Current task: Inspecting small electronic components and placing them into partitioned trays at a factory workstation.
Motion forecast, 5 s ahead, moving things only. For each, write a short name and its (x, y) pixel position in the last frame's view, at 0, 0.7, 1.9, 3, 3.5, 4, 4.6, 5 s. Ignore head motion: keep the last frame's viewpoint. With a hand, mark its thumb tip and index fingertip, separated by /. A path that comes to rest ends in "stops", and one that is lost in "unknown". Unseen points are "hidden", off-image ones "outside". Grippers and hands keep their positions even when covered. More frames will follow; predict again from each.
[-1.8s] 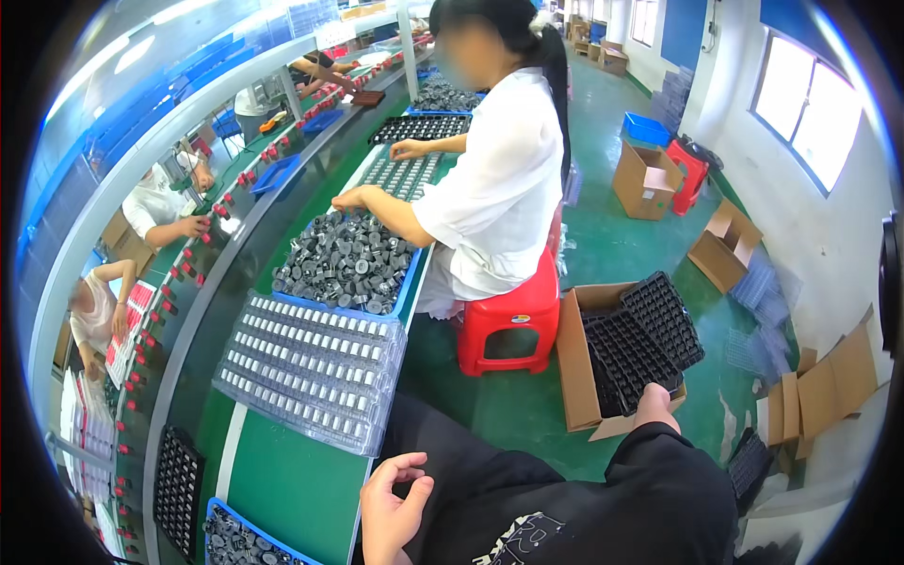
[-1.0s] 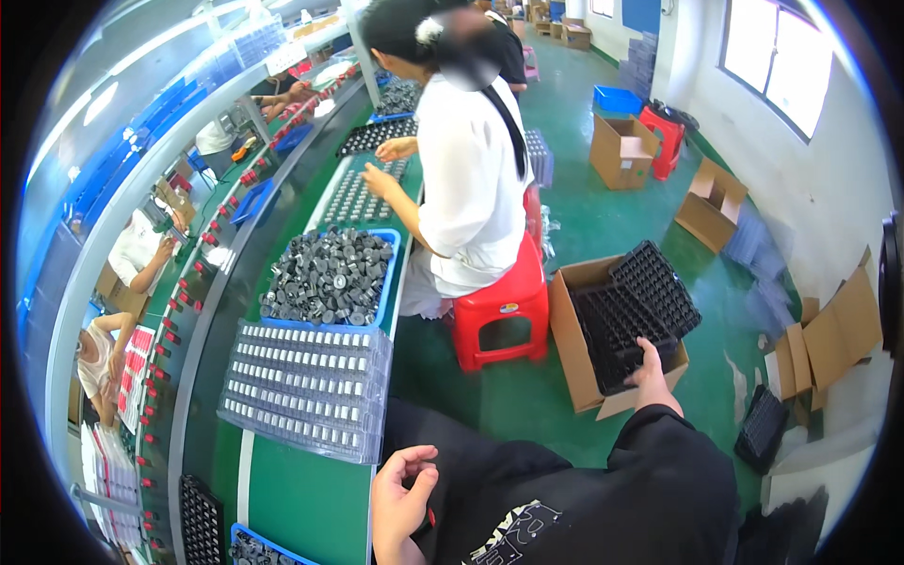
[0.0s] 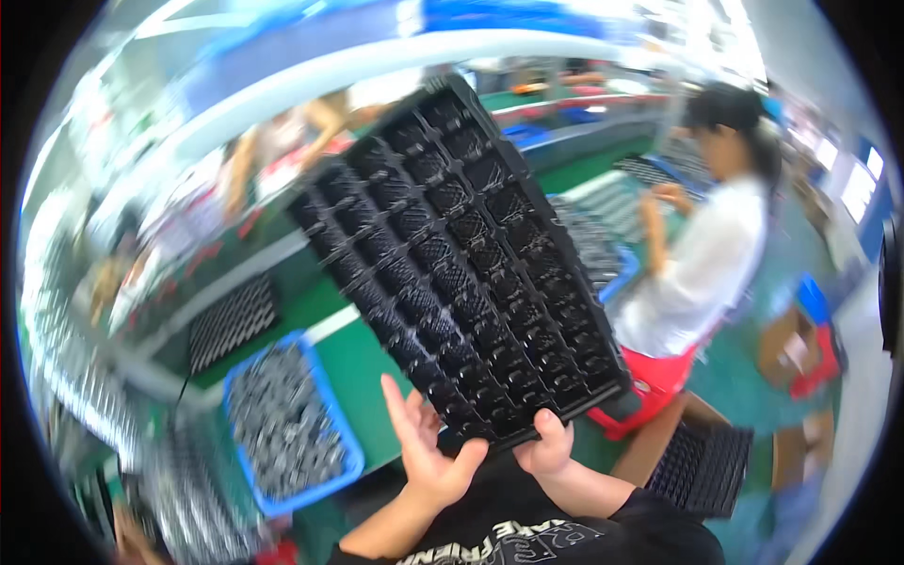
black partitioned plastic tray: (463, 266) (383, 366) (374, 370) stops
gray round pronged component: hidden hidden hidden (320, 390) (355, 413) (356, 408) (365, 430) (443, 406)
small silver cylinder: hidden hidden hidden (419, 395) (365, 405) (363, 406) (368, 428) (444, 406)
left hand: (484, 447)/(386, 380) (396, 452)/(370, 422) (319, 377)/(303, 360) (329, 393)/(318, 372) (359, 424)/(356, 399) (357, 426)/(348, 394) (380, 443)/(357, 418) (321, 424)/(314, 399)
right hand: (545, 421)/(537, 372) (502, 430)/(494, 416) (543, 295)/(548, 286) (436, 399)/(427, 388) (372, 428)/(371, 398) (372, 428)/(368, 402) (384, 441)/(386, 427) (464, 407)/(462, 402)

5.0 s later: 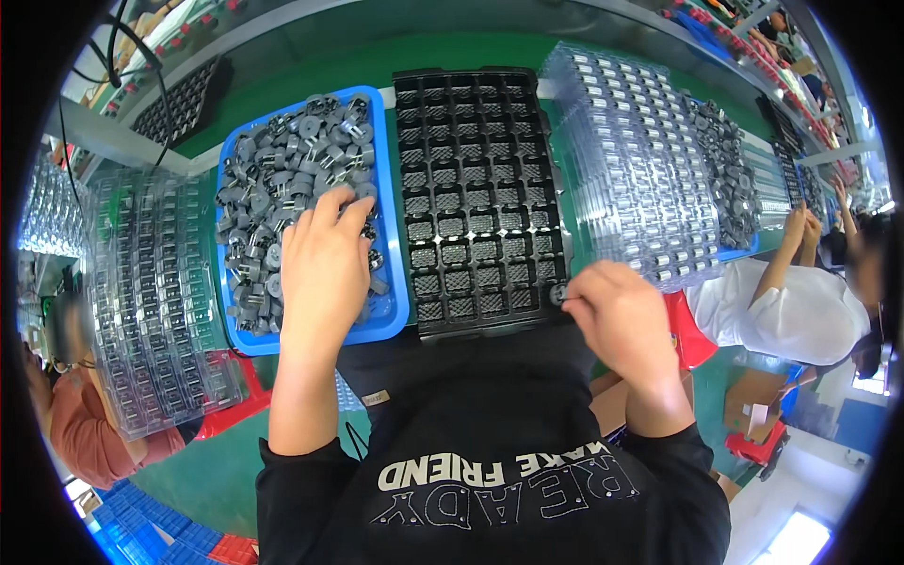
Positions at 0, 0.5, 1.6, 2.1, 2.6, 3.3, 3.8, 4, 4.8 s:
gray round pronged component: hidden hidden (469, 285) (472, 303) (468, 316) (525, 287) (520, 293) stops
gray round pronged component: hidden hidden hidden hidden hidden hidden hidden (347, 297) (425, 280)
small silver cylinder: hidden hidden (575, 286) (486, 302) (478, 313) (529, 287) (520, 293) stops
left hand: (359, 241)/(363, 201) (331, 240)/(336, 210) (455, 307)/(452, 231) (471, 338)/(461, 261) (478, 347)/(465, 273) (426, 329)/(408, 274) (362, 291)/(362, 274) (352, 289)/(349, 283) (416, 297)/(433, 241)
right hand: (573, 302)/(578, 296) (633, 263)/(644, 246) (579, 291)/(585, 269) (477, 331)/(495, 292) (471, 340)/(483, 301) (542, 299)/(548, 292) (593, 287)/(600, 264) (655, 270)/(672, 255) (631, 259)/(630, 244)

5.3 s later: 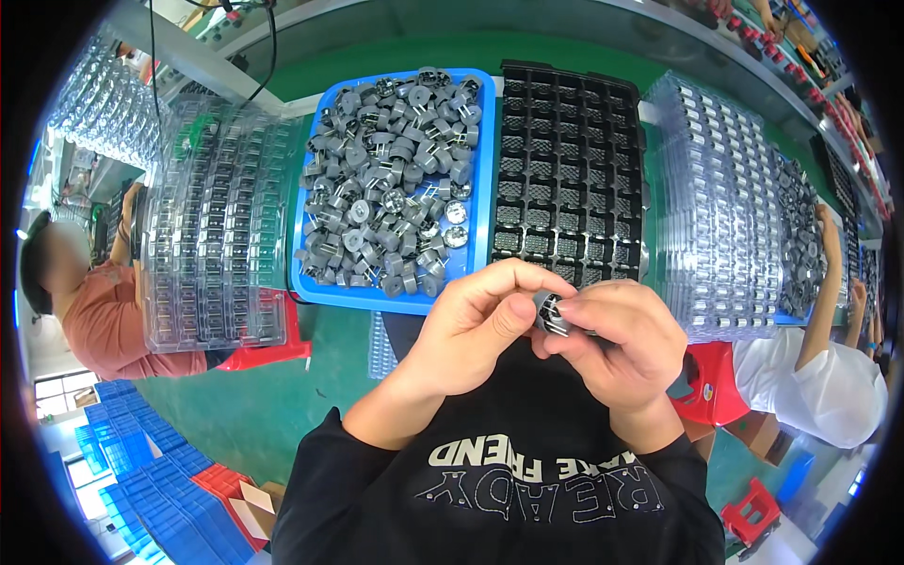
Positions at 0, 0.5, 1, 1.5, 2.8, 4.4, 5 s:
gray round pronged component: (548, 312) (545, 316) (563, 298) stops
gray round pronged component: hidden hidden hidden hidden (374, 203) (554, 298) (540, 298)
left hand: (530, 301)/(563, 291) (527, 312)/(555, 298) (440, 278)/(448, 236) (437, 244)/(435, 222) (382, 209)/(386, 169) (548, 325)/(550, 278) (447, 258)/(436, 225)
right hand: (540, 344)/(566, 309) (535, 346)/(564, 313) (578, 311)/(584, 305) (697, 311)/(709, 291) (742, 330)/(745, 325) (553, 318)/(573, 303) (548, 308)/(546, 304)

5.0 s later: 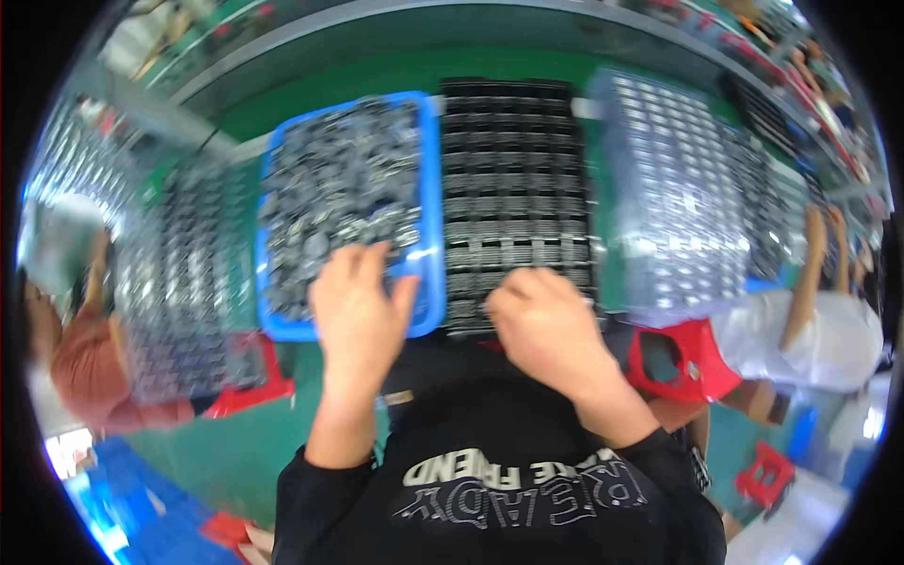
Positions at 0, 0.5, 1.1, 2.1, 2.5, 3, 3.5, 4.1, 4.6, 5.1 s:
gray round pronged component: hidden hidden (383, 254) (491, 297) (478, 304) (492, 302) (477, 304) (461, 307) stops
gray round pronged component: hidden hidden hidden hidden hidden hidden hidden (373, 198) (375, 243) (430, 266)
left hand: (400, 281)/(385, 250) (372, 247)/(372, 223) (379, 260)/(390, 229) (478, 320)/(494, 274) (470, 321)/(477, 276) (437, 286)/(427, 249) (400, 202)/(407, 185) (374, 211)/(386, 176) (355, 260)/(371, 220) (410, 281)/(438, 240)
right hand: (506, 315)/(503, 311) (690, 296)/(708, 284) (699, 304)/(697, 292) (491, 340)/(510, 295) (478, 339)/(496, 297) (511, 317)/(515, 307) (468, 319)/(468, 310) (730, 219)/(738, 225) (724, 218)/(723, 213) (718, 193)/(716, 191)

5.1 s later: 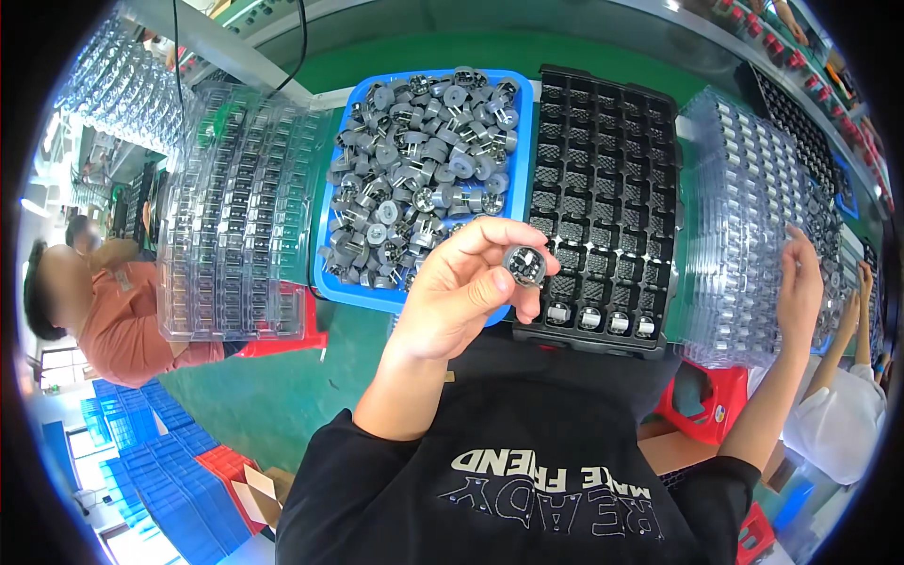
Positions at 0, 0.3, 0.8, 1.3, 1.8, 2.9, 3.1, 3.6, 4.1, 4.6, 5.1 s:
gray round pronged component: (524, 264) (544, 275) (578, 246) (586, 242) (588, 288) (591, 304) (600, 284) (602, 288) stops
gray round pronged component: hidden hidden hidden hidden hidden hidden hidden hidden (439, 216) (513, 225) (577, 284)
small silver cylinder: hidden (797, 235) (680, 218) (604, 250) (606, 299) (597, 304) (604, 285) (604, 288) stops
left hand: (504, 277)/(534, 237) (527, 285)/(554, 248) (570, 248)/(585, 221) (585, 254)/(586, 220) (570, 288)/(603, 253) (584, 321)/(594, 277) (535, 285)/(541, 232) (428, 206)/(437, 176) (452, 219)/(456, 204) (510, 241)/(511, 189) (571, 305)/(587, 247)
right hand: (793, 250)/(791, 248) (806, 231)/(801, 226) (694, 225)/(692, 209) (614, 262)/(612, 232) (601, 305)/(627, 268) (596, 322)/(611, 313) (616, 298)/(625, 294) (606, 311)/(614, 290) (767, 217)/(775, 217) (788, 230)/(789, 216) (585, 308)/(602, 274)

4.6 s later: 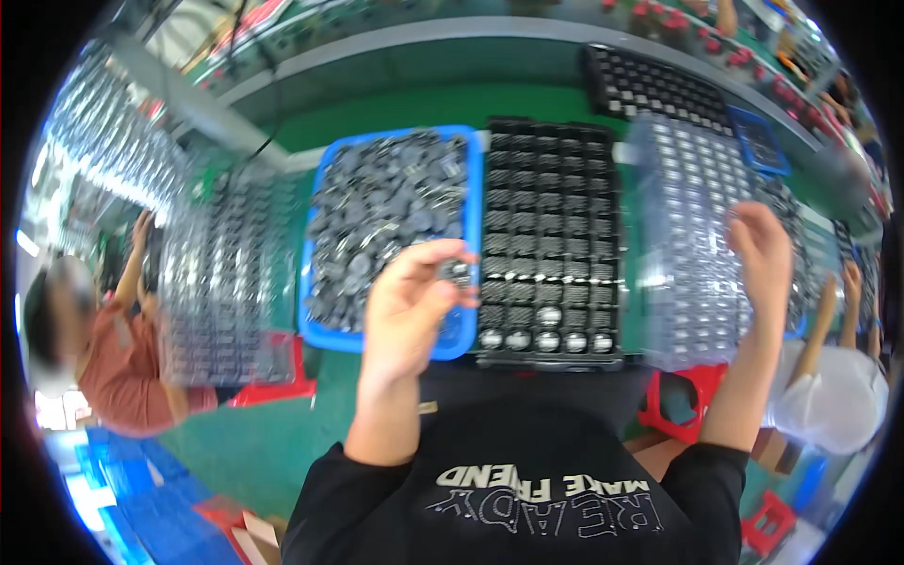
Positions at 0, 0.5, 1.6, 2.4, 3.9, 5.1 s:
gray round pronged component: (453, 273) (514, 314) hidden (516, 317) stops
gray round pronged component: hidden hidden (389, 293) (407, 276) (531, 320) (479, 317)
left hand: (451, 287)/(450, 241) (508, 333)/(516, 282) (394, 296)/(385, 276) (395, 288)/(396, 252) (506, 344)/(497, 301) (363, 269)/(353, 256)
right hand: (729, 225)/(729, 211) (522, 334)/(528, 304) (528, 325)/(528, 320) (742, 275)/(743, 269) (528, 337)/(539, 325) (734, 298)/(743, 291)

